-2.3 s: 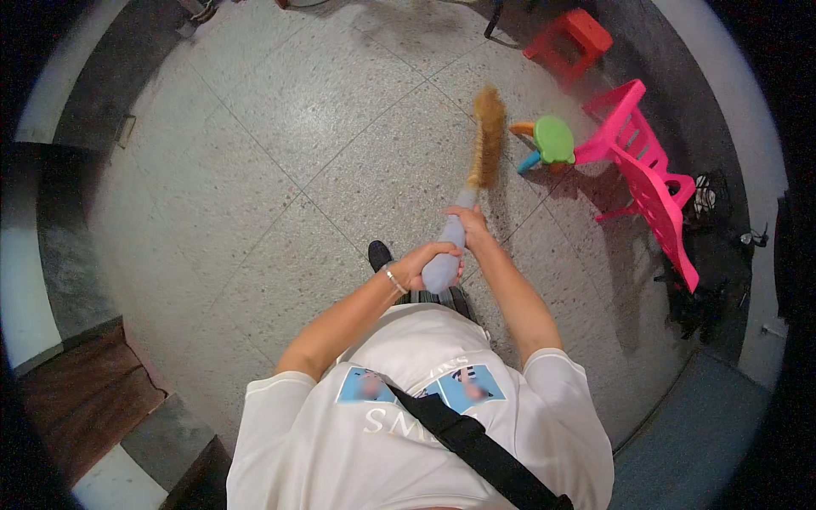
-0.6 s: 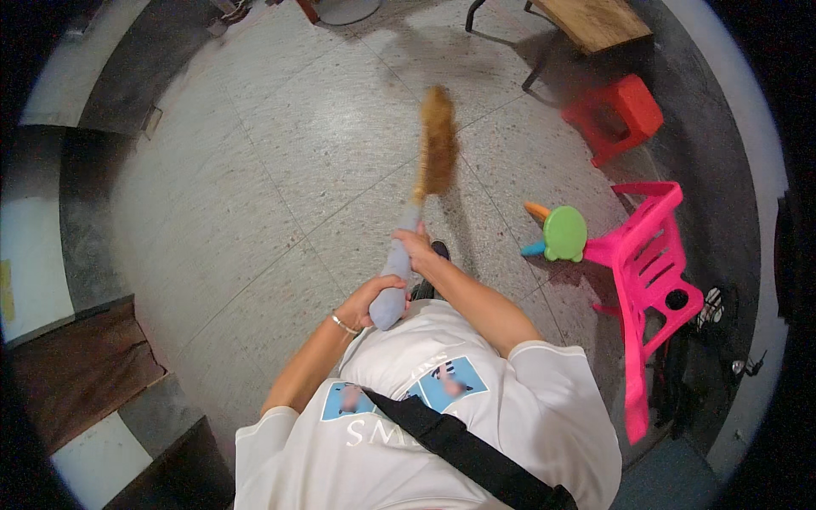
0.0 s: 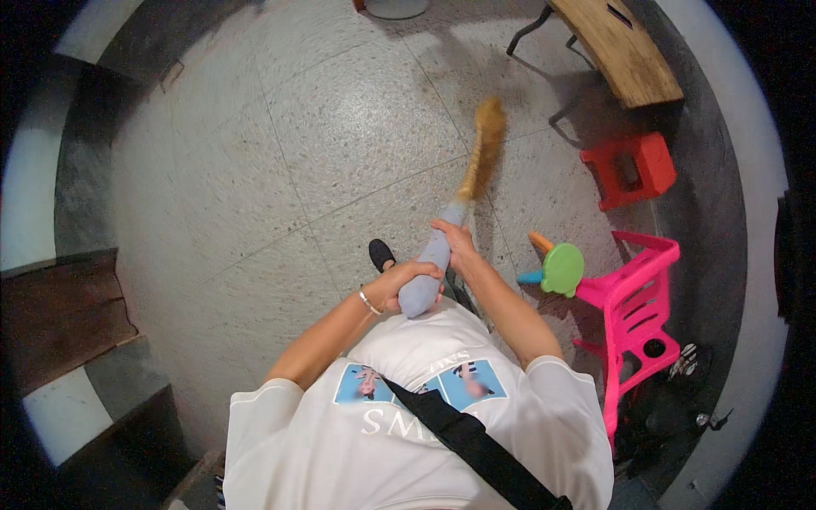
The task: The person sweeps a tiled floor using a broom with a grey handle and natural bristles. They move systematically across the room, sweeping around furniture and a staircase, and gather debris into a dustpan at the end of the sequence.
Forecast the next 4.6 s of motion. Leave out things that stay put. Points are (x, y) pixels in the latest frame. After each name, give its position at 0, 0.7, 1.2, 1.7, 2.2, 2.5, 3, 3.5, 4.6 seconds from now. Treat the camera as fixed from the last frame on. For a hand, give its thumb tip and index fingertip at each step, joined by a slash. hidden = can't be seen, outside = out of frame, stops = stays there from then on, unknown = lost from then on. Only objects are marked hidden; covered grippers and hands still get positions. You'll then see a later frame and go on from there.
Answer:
straw broom with grey handle: (458, 207) (330, 189) (342, 221) (323, 155) (461, 102) (392, 88) (400, 51) (322, 63) (298, 16)
left hand: (440, 271)/(441, 271) (337, 267)/(339, 254) (306, 291)/(320, 279) (313, 228)/(317, 214) (435, 114)/(438, 123) (388, 107)/(387, 116) (389, 68)/(395, 78) (314, 72)/(323, 82) outside/(321, 10)
right hand: (432, 223)/(443, 220) (323, 221)/(335, 213) (330, 249)/(337, 251) (314, 187)/(321, 188) (443, 127)/(443, 132) (376, 119)/(384, 123) (391, 80)/(414, 79) (321, 90)/(333, 85) (305, 37)/(311, 38)

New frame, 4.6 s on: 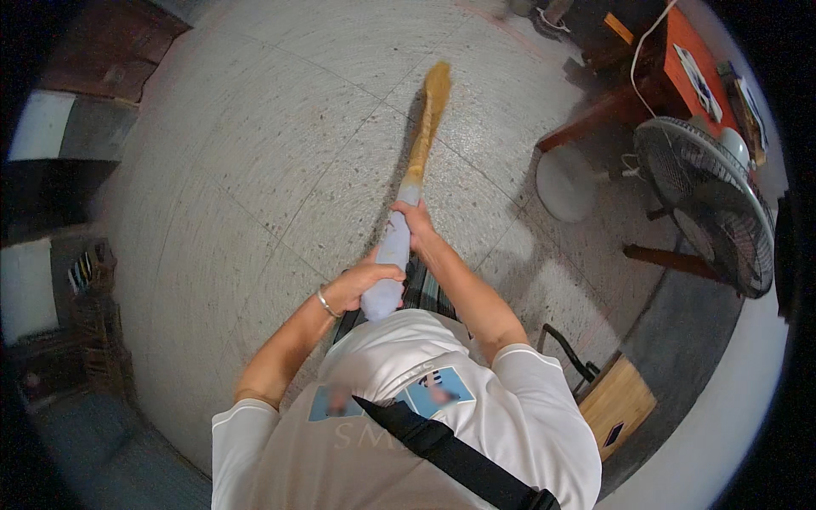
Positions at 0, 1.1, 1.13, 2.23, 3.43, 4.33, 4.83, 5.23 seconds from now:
straw broom with grey handle: (409, 191) (396, 290) (394, 297) (480, 151) (349, 256) (317, 276) (384, 170) (398, 147)
left hand: (401, 276)/(401, 258) (397, 378)/(397, 356) (394, 381)/(393, 359) (405, 328)/(382, 310) (286, 375)/(299, 390) (275, 371)/(287, 387) (269, 330)/(282, 348) (263, 297)/(274, 317)
right hand: (393, 207)/(407, 200) (420, 310)/(421, 300) (420, 316)/(419, 304) (496, 171)/(498, 170) (374, 257)/(382, 253) (342, 277)/(341, 272) (412, 179)/(412, 177) (417, 159)/(417, 155)

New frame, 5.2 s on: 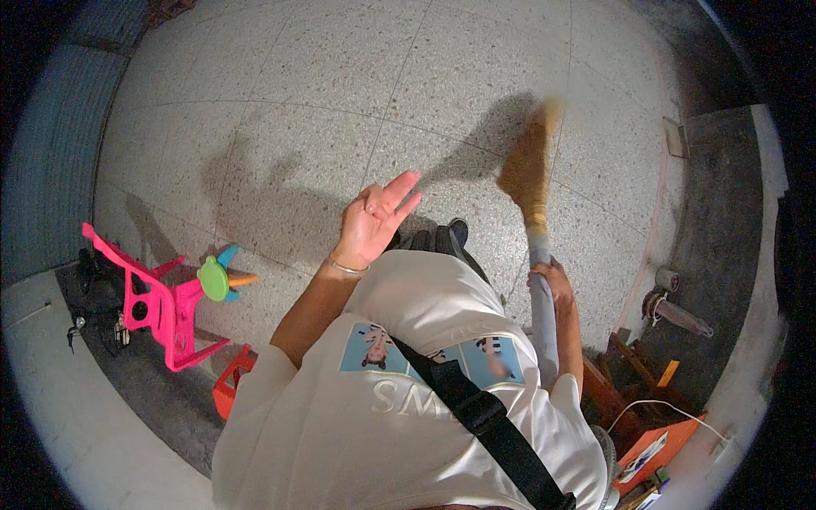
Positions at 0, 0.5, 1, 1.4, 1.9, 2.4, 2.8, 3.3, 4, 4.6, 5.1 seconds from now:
straw broom with grey handle: (538, 244) (459, 214) (556, 266) (545, 229) (396, 128) (472, 142) (450, 109) (446, 97) (573, 154) (453, 54) (485, 65)
left hand: (382, 191)/(368, 214) (385, 193)/(373, 211) (422, 173)/(409, 189) (407, 161)/(395, 177) (317, 96)/(308, 110) (315, 65)/(304, 74) (325, 55)/(314, 63) (354, 47)/(342, 55) (425, 30)/(412, 35) outside/(377, 3) outside
right hand: (534, 267)/(534, 262) (470, 243)/(468, 229) (552, 286)/(551, 283) (544, 257)/(544, 247) (408, 149)/(409, 144) (473, 164)/(478, 166) (456, 134)/(459, 132) (455, 116)/(455, 119) (570, 170)/(568, 176) (463, 70)/(461, 73) (490, 78)/(492, 85)

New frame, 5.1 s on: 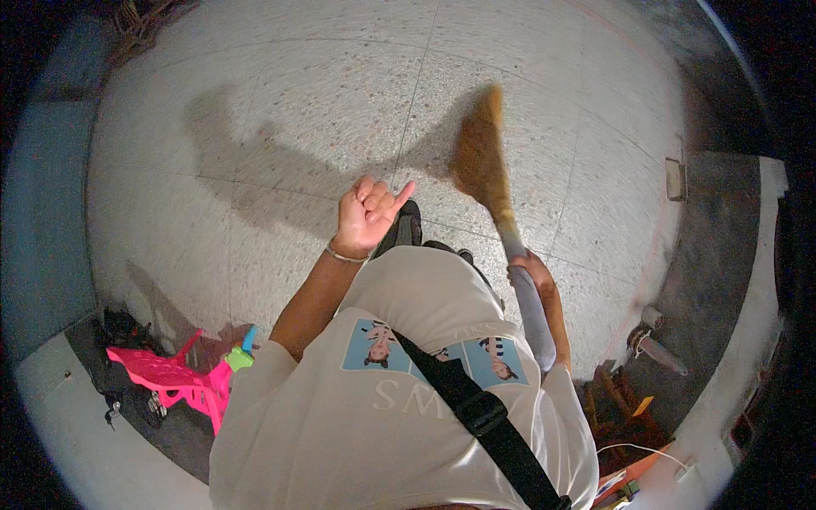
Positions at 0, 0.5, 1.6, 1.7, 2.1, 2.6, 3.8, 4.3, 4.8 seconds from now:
straw broom with grey handle: (509, 231) (504, 204) (573, 190) (583, 207) (588, 207) (499, 84) (474, 9) (570, 98) (581, 107)
left hand: (373, 183)/(361, 199) (372, 163)/(360, 179) (457, 103)/(447, 112) (472, 99)/(461, 108) (507, 96)/(496, 102) (473, 59)/(463, 64) outside unknown
right hand: (513, 261)/(513, 256) (508, 244)/(509, 229) (576, 202)/(571, 210) (582, 219)/(577, 226) (589, 222)/(583, 222) (507, 105)/(503, 104) (479, 21)/(479, 28) (574, 116)/(569, 123) (577, 120)/(574, 122)

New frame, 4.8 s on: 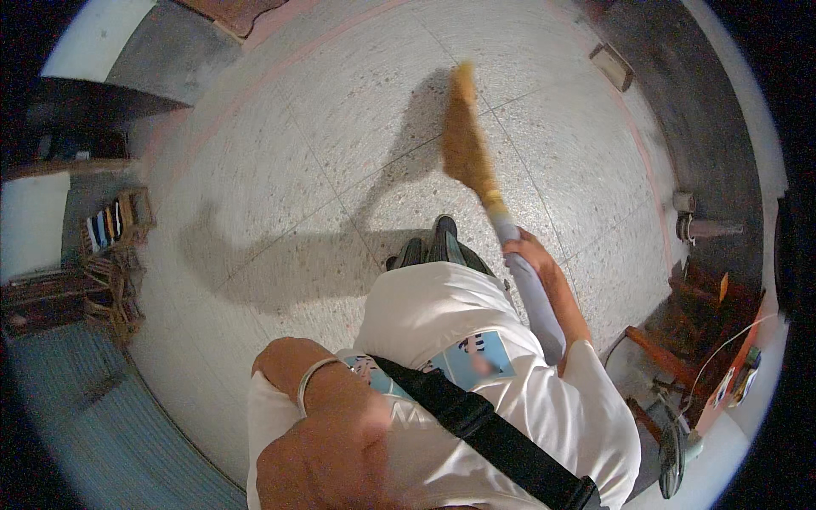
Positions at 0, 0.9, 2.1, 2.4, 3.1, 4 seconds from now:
straw broom with grey handle: (501, 217) (559, 217) (443, 115) (384, 88) (455, 49) outside
left hand: outside (481, 255)/(482, 243) (308, 120)/(314, 115) (311, 106)/(317, 103) (362, 31)/(365, 30) outside
right hand: (506, 247)/(505, 236) (554, 240)/(554, 232) (441, 134)/(446, 135) (391, 105)/(396, 105) (462, 59)/(463, 69) (385, 3)/(388, 10)

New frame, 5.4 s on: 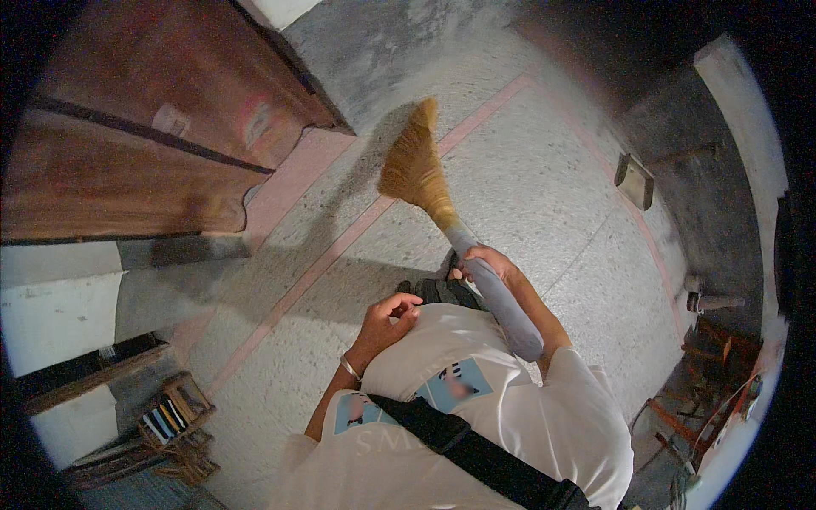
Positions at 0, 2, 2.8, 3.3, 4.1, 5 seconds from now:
straw broom with grey handle: (455, 232) (609, 242) (568, 223) (520, 258) (588, 158) (591, 152)
left hand: (418, 312)/(419, 302) (534, 212)/(536, 208) (545, 171)/(544, 179) (508, 199)/(495, 207) (561, 99)/(558, 115) (563, 83)/(559, 100)
right hand: (466, 253)/(463, 261) (599, 248)/(597, 253) (555, 219)/(551, 222) (506, 249)/(499, 249) (569, 151)/(563, 154) (573, 139)/(568, 142)

